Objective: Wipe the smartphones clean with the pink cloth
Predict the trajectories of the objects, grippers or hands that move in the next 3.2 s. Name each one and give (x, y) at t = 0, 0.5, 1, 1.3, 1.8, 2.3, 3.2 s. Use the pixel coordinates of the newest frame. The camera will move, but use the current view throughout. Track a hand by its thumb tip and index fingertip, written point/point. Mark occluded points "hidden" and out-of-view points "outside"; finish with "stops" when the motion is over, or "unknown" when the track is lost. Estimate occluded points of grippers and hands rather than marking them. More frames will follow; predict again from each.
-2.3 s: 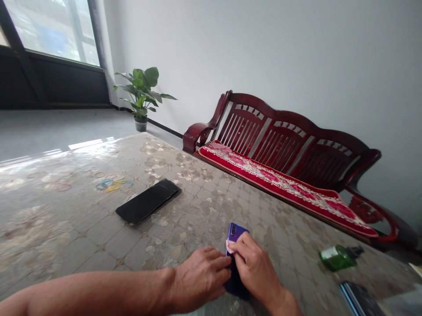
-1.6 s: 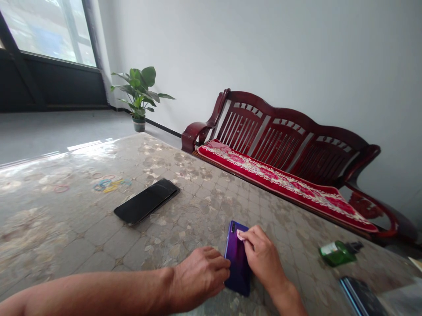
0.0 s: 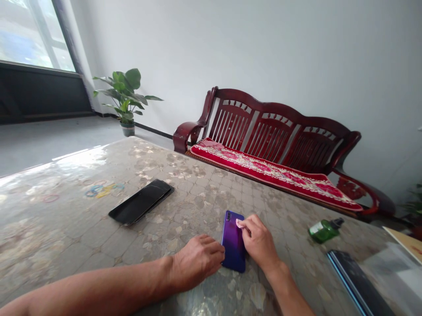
small pink cloth: (240, 224) (235, 225) (228, 221) (223, 237) (226, 241) (229, 245) (235, 247)
right hand: (246, 226)/(238, 229) (243, 229)/(235, 231) (235, 225)/(226, 226) (231, 237)/(221, 240) (236, 241)/(226, 245) (235, 246)/(228, 250) (238, 249)/(235, 251)

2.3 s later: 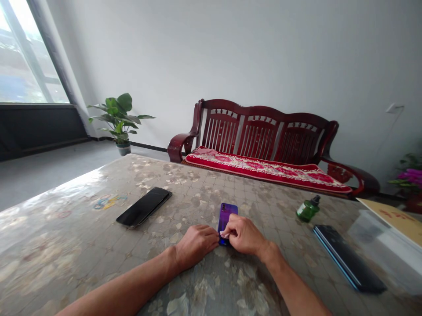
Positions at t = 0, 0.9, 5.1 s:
purple-blue smartphone: (228, 224) (228, 224) (240, 230)
small pink cloth: (224, 233) (230, 234) (253, 220)
left hand: (221, 243)/(217, 246) (221, 242)/(218, 245) (232, 218)/(240, 219)
right hand: (230, 233)/(224, 237) (232, 235)/(230, 237) (223, 237)/(235, 203)

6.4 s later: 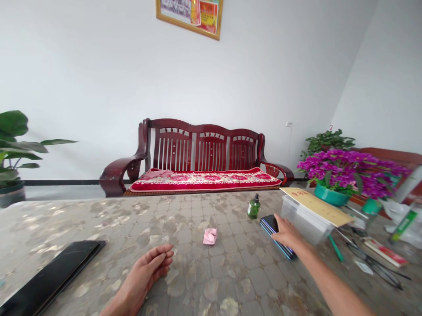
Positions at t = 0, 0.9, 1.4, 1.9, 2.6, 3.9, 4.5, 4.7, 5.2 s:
small pink cloth: (210, 236) (210, 236) (210, 236) (210, 235) (212, 233) (217, 230) (214, 232) (206, 233) (193, 249)
black smartphone: (54, 276) (54, 276) (54, 276) (56, 276) (59, 275) hidden (188, 263) stops
left hand: (170, 251)/(169, 248) (176, 256)/(174, 254) (166, 259)/(175, 250) unknown
right hand: (277, 235)/(275, 215) (259, 233)/(259, 217) (209, 235)/(210, 231) (211, 230)/(212, 231) (213, 232)/(213, 228) (215, 227)/(215, 229) (210, 227)/(211, 230) (203, 228)/(203, 230) (201, 251)/(189, 254)

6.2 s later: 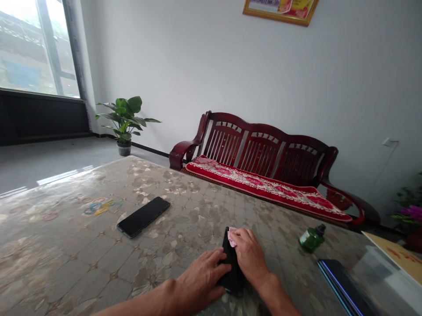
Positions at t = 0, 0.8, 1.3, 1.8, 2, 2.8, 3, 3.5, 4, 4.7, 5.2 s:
small pink cloth: (233, 236) (229, 250) (228, 244) (230, 243) (231, 242) (235, 237) (235, 237) (236, 233) (232, 249) (233, 236) (234, 237)
right hand: (237, 241)/(227, 238) (233, 253)/(222, 251) (231, 247)/(222, 246) (235, 246)/(224, 244) (236, 246)/(225, 242) (236, 240)/(232, 243) (238, 240)/(233, 235) (236, 233)/(236, 236) (239, 251)/(230, 249) (241, 238)/(233, 240) (243, 239)/(233, 240)

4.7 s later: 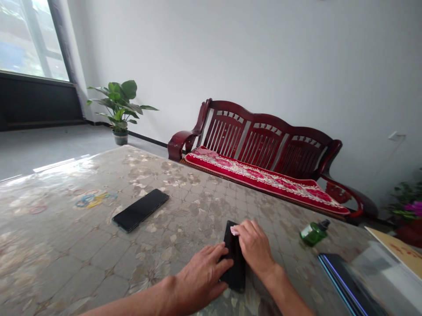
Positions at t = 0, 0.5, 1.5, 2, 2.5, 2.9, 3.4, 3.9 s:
small pink cloth: (235, 230) (236, 231) (243, 230) (240, 228) (235, 230) (230, 235) (232, 231) (235, 226)
right hand: (243, 233)/(234, 234) (245, 233)/(234, 234) (252, 236)/(241, 233) (248, 232)/(239, 233) (242, 232)/(234, 233) (239, 236)/(229, 235) (237, 233)/(230, 233) (240, 229)/(233, 229)

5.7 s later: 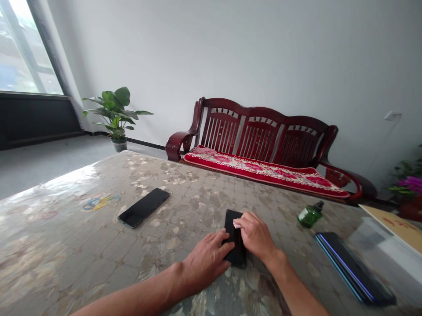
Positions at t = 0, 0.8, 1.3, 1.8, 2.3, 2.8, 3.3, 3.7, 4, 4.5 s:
small pink cloth: (237, 223) (236, 217) (236, 219) (231, 214) (226, 217) (228, 224) (232, 227) (231, 211) (225, 227) (227, 234)
left hand: (226, 264)/(236, 247) (226, 266)/(235, 247) (226, 266)/(236, 247) (226, 265)/(236, 248) (226, 264)/(236, 249) (227, 264)/(235, 250) (230, 263)/(231, 257) (230, 261)/(232, 258) (230, 262)/(228, 261) (229, 261)/(225, 263)
right hand: (244, 224)/(235, 226) (242, 219)/(234, 221) (242, 220)/(234, 222) (236, 217)/(229, 220) (232, 216)/(226, 220) (233, 224)/(228, 228) (239, 227)/(232, 232) (234, 213)/(230, 217) (231, 225)/(225, 231) (234, 232)/(227, 239)

